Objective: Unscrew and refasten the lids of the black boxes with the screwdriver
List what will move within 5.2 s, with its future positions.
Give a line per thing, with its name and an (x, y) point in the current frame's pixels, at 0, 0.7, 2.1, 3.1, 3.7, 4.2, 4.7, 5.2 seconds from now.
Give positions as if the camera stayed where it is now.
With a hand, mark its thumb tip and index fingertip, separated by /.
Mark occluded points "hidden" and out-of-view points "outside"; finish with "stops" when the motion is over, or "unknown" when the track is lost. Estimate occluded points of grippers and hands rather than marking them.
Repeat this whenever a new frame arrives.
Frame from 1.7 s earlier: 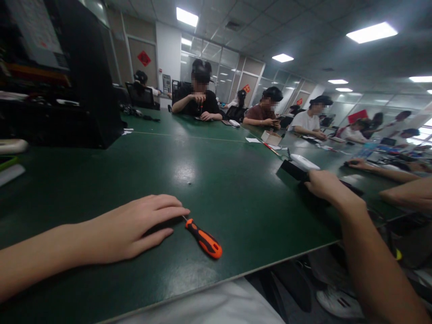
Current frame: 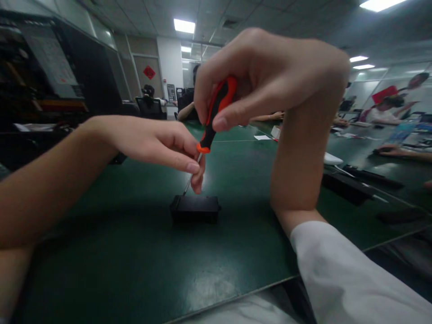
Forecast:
orange and black screwdriver: (210, 131) (193, 166) (192, 167) (194, 165) (191, 166) (205, 162) (211, 160) (210, 162)
left hand: (203, 177)/(199, 188) (193, 197)/(199, 206) (189, 187)/(200, 187) (193, 184)/(202, 182) (189, 186)/(203, 187) (201, 184)/(213, 182) (209, 181)/(218, 179) (208, 183)/(217, 180)
right hand: (214, 133)/(199, 126) (193, 170)/(185, 163) (182, 181)/(180, 175) (174, 160)/(177, 163) (182, 162)/(187, 165) (198, 155)/(202, 152) (201, 155)/(209, 153) (202, 158)/(208, 152)

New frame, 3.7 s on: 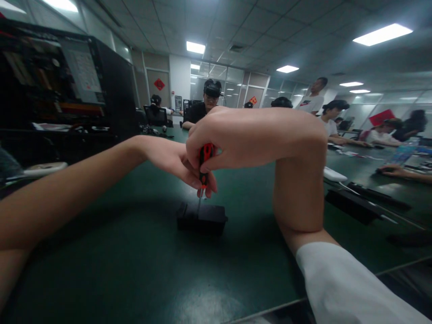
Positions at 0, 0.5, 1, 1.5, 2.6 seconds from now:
orange and black screwdriver: (205, 173) (218, 169) (223, 168) (222, 170) (219, 169)
left hand: (201, 192)/(213, 194) (212, 191)/(224, 189) (220, 188)/(228, 188) (219, 190)/(227, 188) (220, 188)/(224, 184)
right hand: (199, 168)/(200, 171) (213, 163)/(214, 159) (216, 162)/(222, 161) (216, 166)/(220, 160) (217, 161)/(218, 158)

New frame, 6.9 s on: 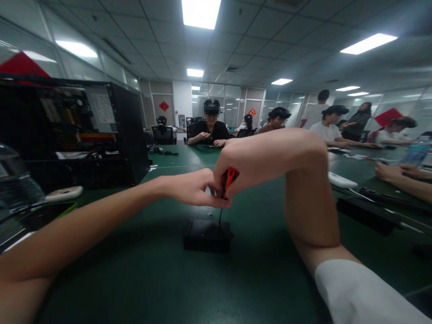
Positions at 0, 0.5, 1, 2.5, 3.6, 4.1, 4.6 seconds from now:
orange and black screwdriver: (227, 185) (240, 206) (253, 226) (248, 210) (241, 204) (235, 188) (241, 187)
black box with green circuit board: (207, 239) (210, 239) (220, 232) (220, 234) (214, 212) (207, 193) (208, 193)
flat black box lid: (207, 230) (218, 226) (221, 228) (220, 230) (214, 202) (208, 187) (209, 187)
left hand: (229, 208)/(229, 207) (236, 249)/(231, 231) (239, 245)/(237, 233) (237, 245)/(239, 239) (215, 212)/(220, 203) (213, 196)/(209, 185) (214, 194)/(209, 185)
right hand: (227, 191)/(229, 189) (254, 214)/(254, 220) (285, 225)/(276, 232) (253, 213)/(245, 213) (239, 212)/(241, 210) (232, 190)/(236, 185) (237, 187)/(242, 186)

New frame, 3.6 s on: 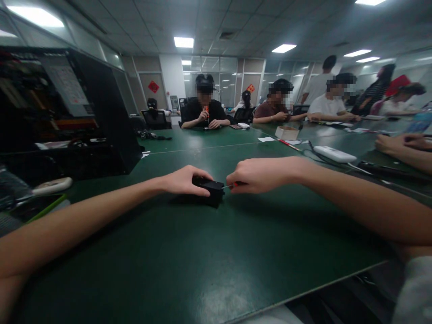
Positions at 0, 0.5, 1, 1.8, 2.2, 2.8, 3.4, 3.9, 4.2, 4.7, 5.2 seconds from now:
orange and black screwdriver: (236, 184) (231, 169) (237, 168) (236, 170) (239, 168) (235, 168) (227, 170) (226, 170) (225, 172) (226, 169) hidden
black box with green circuit board: (209, 193) (202, 176) (203, 175) (204, 175) (203, 174) (206, 177) (206, 180) (204, 178) (207, 183) stops
flat black box lid: (209, 184) (202, 169) (204, 170) (204, 169) (203, 167) (206, 171) (206, 173) (204, 169) (206, 175) stops
left hand: (209, 194)/(215, 185) (207, 178)/(203, 167) (208, 176)/(204, 167) (208, 174)/(204, 166) (206, 173)/(203, 165) (208, 178)/(205, 167) (207, 179)/(206, 168) (204, 171)/(203, 166) (207, 179)/(207, 171) stops
right hand: (234, 192)/(236, 190) (228, 171)/(232, 166) (233, 168)/(238, 167) (230, 173)/(236, 174) (233, 171)/(241, 172) (225, 177)/(234, 173) (225, 174)/(220, 167) (225, 173)/(220, 167) (225, 176)/(219, 172) (225, 174)/(221, 170) (222, 177)/(217, 175)

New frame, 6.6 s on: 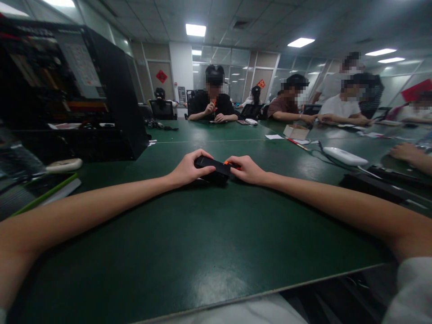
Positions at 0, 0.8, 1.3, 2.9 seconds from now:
black box with green circuit board: (213, 173) (207, 171) (207, 171) (309, 157)
flat black box lid: (213, 165) (213, 156) (211, 152) (214, 158)
left hand: (216, 169)/(212, 160) (206, 145)/(210, 159) (200, 142)/(211, 155) (205, 145)/(204, 165)
right hand: (229, 169)/(225, 168) (228, 167)/(228, 158) (223, 171)/(223, 164) (307, 148)/(312, 145)

